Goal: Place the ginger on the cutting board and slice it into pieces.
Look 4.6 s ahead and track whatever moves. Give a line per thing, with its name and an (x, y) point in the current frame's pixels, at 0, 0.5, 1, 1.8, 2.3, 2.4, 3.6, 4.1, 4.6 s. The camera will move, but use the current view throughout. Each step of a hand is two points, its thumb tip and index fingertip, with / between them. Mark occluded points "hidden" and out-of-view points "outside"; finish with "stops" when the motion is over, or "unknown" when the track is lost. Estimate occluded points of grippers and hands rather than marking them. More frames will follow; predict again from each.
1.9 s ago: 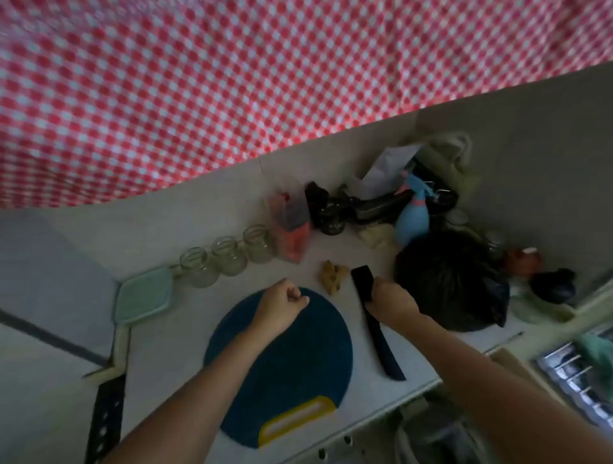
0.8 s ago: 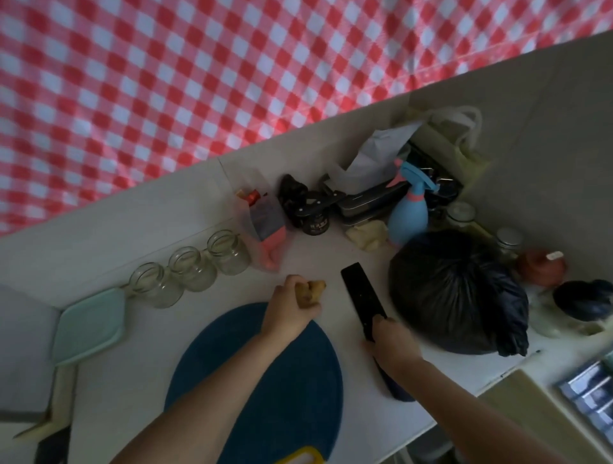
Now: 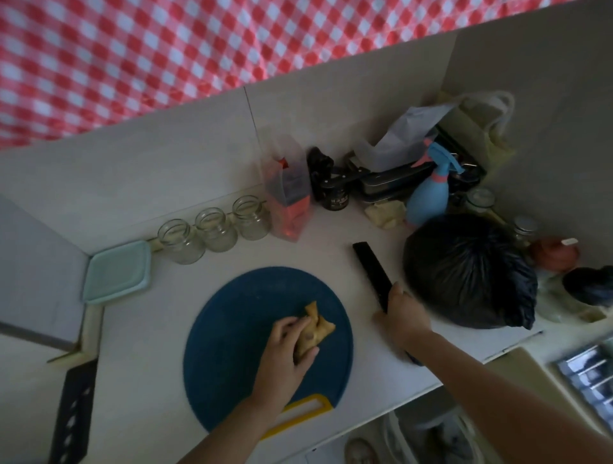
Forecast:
ginger root: (313, 330) (311, 329) (308, 332) (312, 328) (310, 328) (310, 328) (265, 313) stops
black kitchen knife: (385, 297) (351, 316) (333, 331) (322, 328) (319, 327) (315, 323) (346, 308) (342, 302) (332, 303)
small ginger knob with cut face: hidden hidden hidden hidden hidden hidden (313, 316) (316, 327) (307, 336)
left hand: (318, 348)/(313, 319) (316, 350)/(313, 328) (319, 350)/(314, 330) (320, 355)/(306, 335) (320, 351)/(306, 331) (321, 353)/(307, 332) (314, 322)/(324, 305) (322, 327)/(323, 311) (317, 354)/(309, 340)
right hand: (380, 311)/(391, 295) (357, 325)/(360, 322) (342, 341)/(348, 343) (349, 354)/(338, 334) (344, 354)/(334, 329) (337, 351)/(328, 327) (350, 317)/(354, 325) (321, 322)/(345, 314) (324, 319)/(336, 314)

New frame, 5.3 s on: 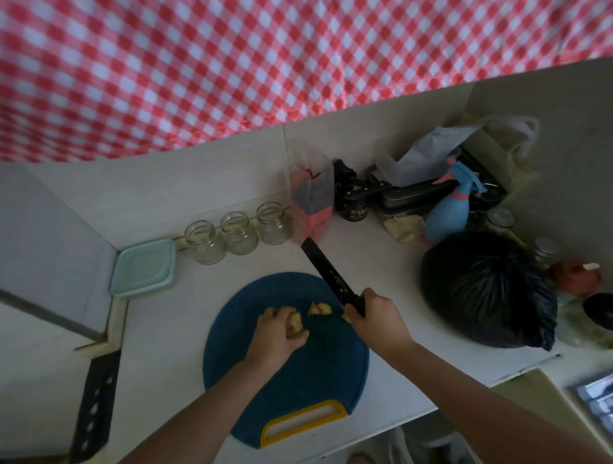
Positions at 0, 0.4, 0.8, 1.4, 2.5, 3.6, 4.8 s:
ginger root: (294, 323) (287, 358) (285, 354) (285, 354) (289, 347) stops
black kitchen knife: (347, 295) (308, 338) (298, 340) (301, 351) (305, 347) (302, 344) (299, 347)
left hand: (309, 330)/(295, 304) (300, 370)/(290, 338) (302, 370)/(298, 343) (297, 373)/(295, 350) (299, 368)/(298, 352) (296, 367)/(290, 353) (295, 366)/(289, 361)
right hand: (349, 302)/(361, 309) (315, 346)/(323, 342) (310, 345)/(324, 364) (315, 366)/(331, 375) (322, 357)/(330, 379) (316, 352)/(329, 379) (313, 363)/(325, 390)

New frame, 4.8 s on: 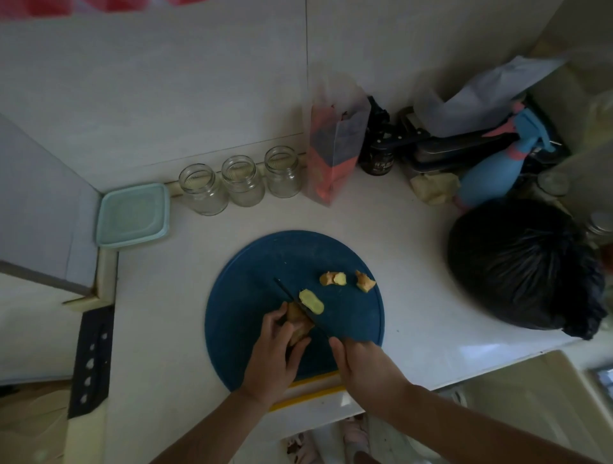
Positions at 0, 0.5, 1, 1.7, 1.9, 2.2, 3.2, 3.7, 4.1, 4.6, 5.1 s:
black kitchen knife: (312, 319) (302, 309) (310, 312) (310, 319) (306, 317) (303, 315) (311, 307) (308, 318) (304, 321) (301, 321) (296, 316)
right hand: (327, 336)/(339, 365) (310, 321)/(318, 345) (325, 320)/(339, 350) (325, 331)/(337, 363) (320, 332)/(331, 363) (316, 331)/(323, 356) (321, 302)/(333, 338) (324, 325)/(345, 355) (321, 335)/(337, 362) (313, 334)/(323, 358) (309, 330)/(318, 357)

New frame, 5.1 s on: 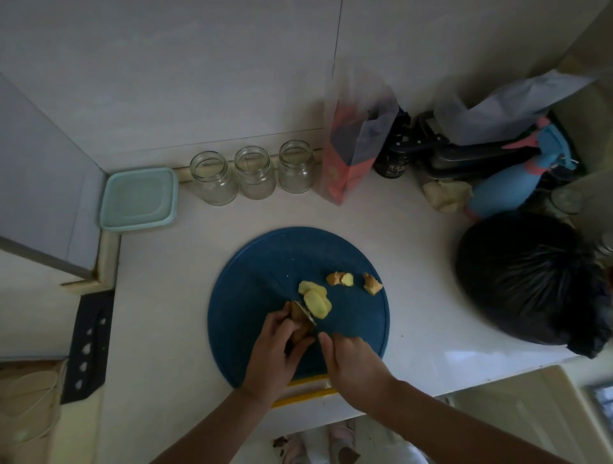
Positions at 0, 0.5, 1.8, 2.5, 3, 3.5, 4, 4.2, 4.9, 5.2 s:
ginger root: (301, 321) (300, 322) (300, 323) (303, 326) (306, 333) (305, 332) (305, 333) (304, 330) stops
black kitchen knife: (305, 315) (303, 314) (322, 305) (323, 329) (334, 294) (324, 346) (319, 339) (318, 339) (312, 331) (307, 328)
left hand: (310, 336)/(301, 327) (308, 336)/(298, 331) (307, 335)/(303, 321) (309, 322)/(301, 325) (316, 331)/(304, 335) (309, 335)/(300, 333) (313, 336)/(300, 327) (310, 334)/(299, 329) (305, 333)/(299, 331) (304, 331)/(300, 332)
right hand: (317, 331)/(324, 358) (314, 329)/(326, 359) (334, 310)/(344, 344) (336, 342)/(353, 365) (348, 300)/(359, 334) (350, 367)/(351, 371) (334, 353)/(347, 374) (329, 348)/(346, 376) (323, 339)/(335, 367) (315, 337)/(329, 366)

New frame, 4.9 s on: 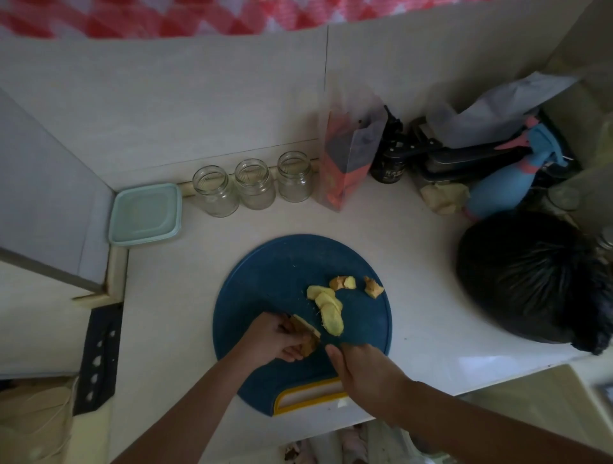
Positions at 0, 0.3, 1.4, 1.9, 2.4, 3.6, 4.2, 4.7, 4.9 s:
ginger root: (305, 335) (304, 333) (303, 332) (297, 328) (304, 335) (304, 336) (303, 335) (295, 327) (294, 324)
black kitchen knife: (314, 336) (310, 333) (301, 321) (295, 310) (317, 322) (311, 343) (303, 336) (289, 319) (285, 312)
right hand: (325, 343)/(339, 371) (317, 341)/(332, 371) (309, 330)/(318, 359) (305, 320)/(315, 353) (331, 321)/(347, 356) (324, 357)/(342, 387) (313, 347)/(332, 383) (299, 326)/(312, 362) (299, 320)/(312, 356)

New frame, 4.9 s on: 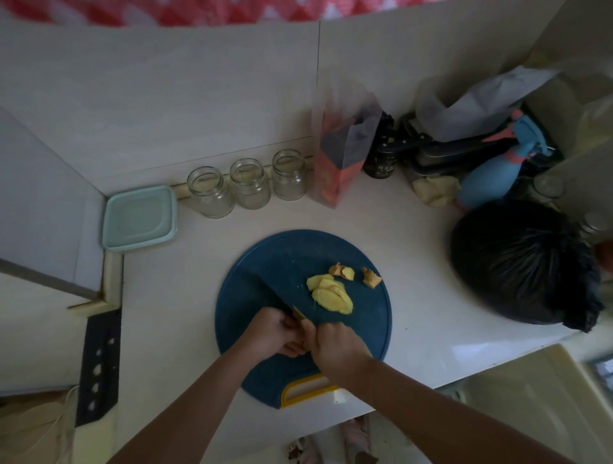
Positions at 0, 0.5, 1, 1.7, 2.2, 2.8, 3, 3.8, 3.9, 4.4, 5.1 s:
ginger root: (297, 320) (308, 330) (307, 330) (306, 329) (307, 329) (307, 329) (306, 329) (304, 329) (304, 328) (309, 333) (305, 333)
black kitchen knife: (288, 308) (320, 323) (316, 327) (323, 339) (323, 340) (315, 334) (314, 332) (298, 307) (307, 311) (315, 327) (313, 338)
left hand: (307, 329)/(306, 337) (313, 329)/(305, 326) (319, 339)/(305, 336) (312, 337)/(304, 335) (316, 338)/(310, 338) (317, 338)/(311, 338) (316, 337)/(312, 337) (315, 338)/(309, 340) (316, 339)/(306, 338) (314, 340)/(305, 337) (304, 341)/(303, 344)
right hand: (302, 315)/(318, 351) (335, 331)/(360, 363) (333, 341)/(359, 374) (337, 348)/(355, 373) (338, 348)/(349, 373) (324, 342)/(344, 373) (323, 338)/(345, 368) (317, 305)/(321, 331) (323, 307)/(328, 332) (335, 338)/(357, 368) (350, 362)/(344, 369)

